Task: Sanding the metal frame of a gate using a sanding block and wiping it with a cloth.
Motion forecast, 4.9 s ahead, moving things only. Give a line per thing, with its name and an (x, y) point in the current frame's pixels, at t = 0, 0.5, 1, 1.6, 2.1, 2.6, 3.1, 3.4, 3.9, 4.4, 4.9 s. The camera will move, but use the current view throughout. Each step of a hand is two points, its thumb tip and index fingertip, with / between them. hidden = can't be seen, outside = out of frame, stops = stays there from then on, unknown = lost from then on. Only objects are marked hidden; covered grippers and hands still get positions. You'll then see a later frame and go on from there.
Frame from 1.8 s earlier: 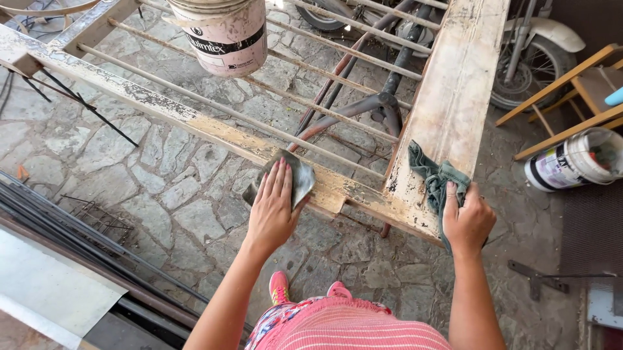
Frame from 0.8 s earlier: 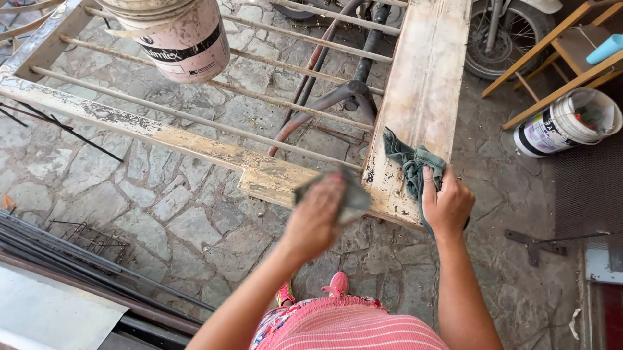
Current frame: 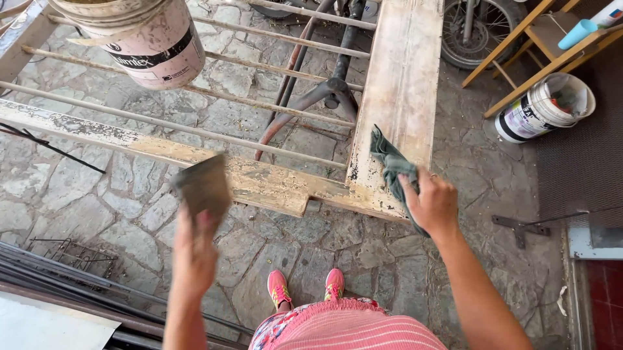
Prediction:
gray sandpaper pad: (203, 190) (194, 194) (175, 223) (343, 188) (342, 207) (347, 182) (346, 190) (350, 180) (346, 191) (352, 176) (360, 198)
green cloth: (398, 174) (302, 179) (477, 196) (415, 184) (412, 182) (410, 186) (410, 184) (408, 184) (410, 181) (411, 181) (417, 185)
left hand: (206, 217)/(206, 189) (208, 222)/(199, 188) (207, 241)/(184, 206) (361, 216)/(347, 178) (361, 234)/(346, 194) (362, 211)/(346, 173) (364, 217)/(347, 180) (368, 209)/(351, 172) (365, 214)/(347, 180) (368, 205)/(350, 168) (385, 227)/(371, 184)
right hand: (400, 173)/(410, 178) (278, 181)/(286, 173) (490, 188)/(490, 172) (419, 170)/(421, 180) (412, 175)/(418, 185) (411, 177)/(416, 189) (412, 178)/(416, 188) (411, 177)/(416, 187) (413, 175)/(417, 185) (411, 173)/(416, 184) (434, 171)/(426, 172)

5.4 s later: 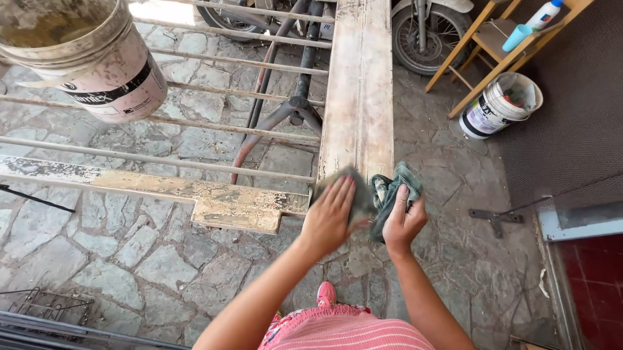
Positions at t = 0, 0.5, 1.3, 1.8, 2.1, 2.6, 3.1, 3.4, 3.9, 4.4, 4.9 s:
gray sandpaper pad: (347, 194) (346, 186) (342, 197) (346, 198) (342, 208) (353, 181) (344, 192) (292, 241) (206, 254) (168, 246) (129, 230)
green cloth: (394, 194) (394, 192) (396, 195) (399, 195) (400, 198) (403, 200) (399, 198) (385, 204) (371, 155) (376, 166) (371, 193)
left hand: (371, 222)/(354, 183) (375, 219)/(357, 182) (367, 221)/(350, 187) (368, 221)/(352, 187) (368, 230)/(352, 196) (377, 209)/(361, 175) (371, 217)/(356, 185) (301, 274)/(288, 232) (218, 294)/(216, 266) (187, 285)/(186, 259) (156, 269)/(154, 241)
right hand: (406, 183)/(403, 184) (402, 186)/(398, 186) (414, 189)/(410, 181) (415, 186)/(409, 181) (416, 185)/(409, 184) (419, 188)/(413, 184) (417, 186)/(413, 184) (379, 197)/(382, 188) (335, 147)/(347, 148) (342, 143)/(352, 146) (369, 185)/(382, 185)

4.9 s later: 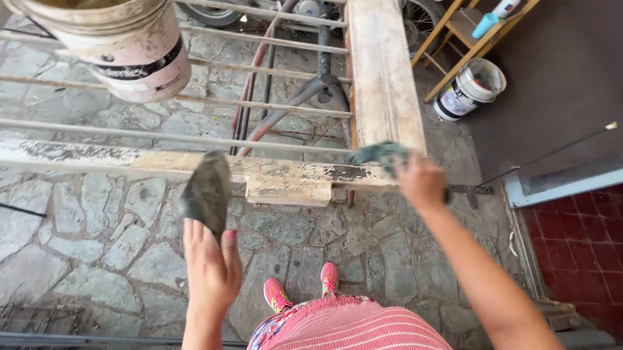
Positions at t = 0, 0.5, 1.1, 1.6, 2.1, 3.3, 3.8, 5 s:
gray sandpaper pad: (207, 194) (299, 177) (315, 185) (328, 204) (159, 347) (106, 345) (133, 348) outside
green cloth: (394, 163) (422, 154) (419, 164) (442, 164) (271, 186) (197, 172) (323, 203) (92, 165)
left hand: (236, 231)/(232, 205) (328, 193)/(304, 170) (326, 205)/(306, 176) (351, 224)/(331, 193) outside/(170, 330) outside/(119, 334) outside/(151, 336) outside
right hand: (393, 155)/(404, 155) (431, 151)/(441, 159) (427, 155)/(431, 166) (458, 156)/(447, 152) (282, 220)/(254, 188) (226, 202)/(197, 180) (347, 233)/(318, 214) (104, 198)/(72, 166)

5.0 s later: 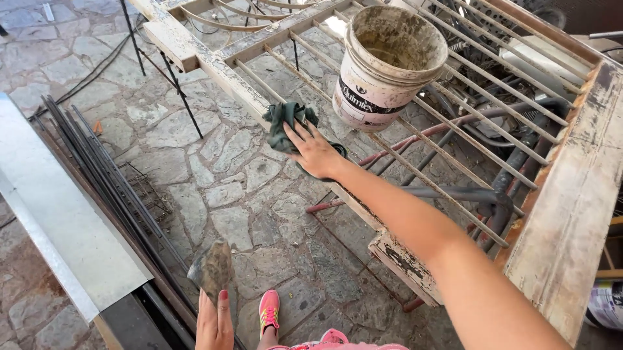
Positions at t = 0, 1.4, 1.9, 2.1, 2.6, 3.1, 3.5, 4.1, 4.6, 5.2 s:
gray sandpaper pad: (213, 271) (232, 271) (313, 236) (338, 232) (403, 247) (378, 228) (378, 235) (374, 230) (394, 241) (388, 246)
green cloth: (296, 131) (363, 202) (399, 211) (487, 268) (539, 315) (530, 311) (535, 316) (535, 312) stops
left hand: (224, 294)/(226, 273) (247, 294)/(247, 271) (325, 265)/(326, 235) (357, 264)/(348, 249) (411, 275)/(397, 235) (388, 251)/(377, 220) (386, 263)/(385, 227) (377, 252)/(381, 227) (412, 282)/(388, 222) (448, 249)/(436, 208)
right hand: (287, 156)/(285, 125) (347, 232)/(341, 200) (403, 234)/(394, 211) (504, 274)/(503, 266) (509, 298)/(523, 307) (507, 293)/(520, 304) (515, 297)/(524, 307) (523, 297)/(529, 306) (521, 293)/(527, 309) (515, 288)/(522, 307)

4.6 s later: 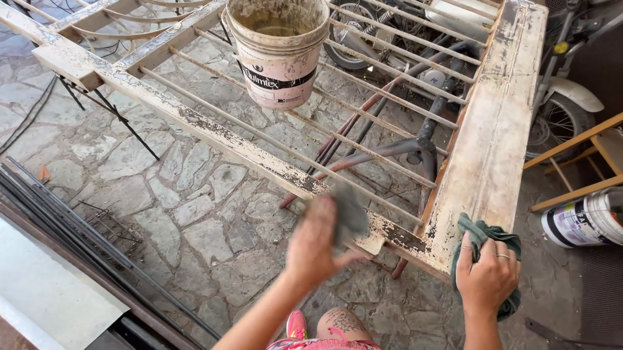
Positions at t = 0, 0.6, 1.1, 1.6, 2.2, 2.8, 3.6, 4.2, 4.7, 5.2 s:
gray sandpaper pad: (339, 216) (337, 222) (318, 200) (368, 229) (341, 203) (353, 210) (360, 229) (317, 189) (316, 182) (319, 184)
left hand: (362, 251)/(330, 199) (391, 211)/(374, 175) (380, 200)/(359, 152) (425, 239)/(410, 184) (398, 209)/(383, 162) (409, 223)/(396, 173) (416, 231)/(404, 179) (374, 201)/(363, 153) (371, 187)/(357, 150) (377, 183)/(366, 148)

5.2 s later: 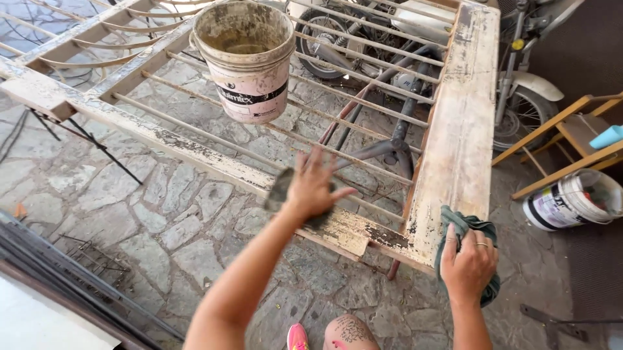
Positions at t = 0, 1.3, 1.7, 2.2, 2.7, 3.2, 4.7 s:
gray sandpaper pad: (299, 199) (298, 196) (306, 201) (340, 210) (339, 223) (326, 224) (293, 197)
left hand: (355, 192)/(340, 158) (363, 192)/(336, 157) (369, 197)/(344, 162) (402, 206)/(368, 171) (403, 223)/(375, 186) (390, 215)/(360, 179) (352, 182)/(318, 153)

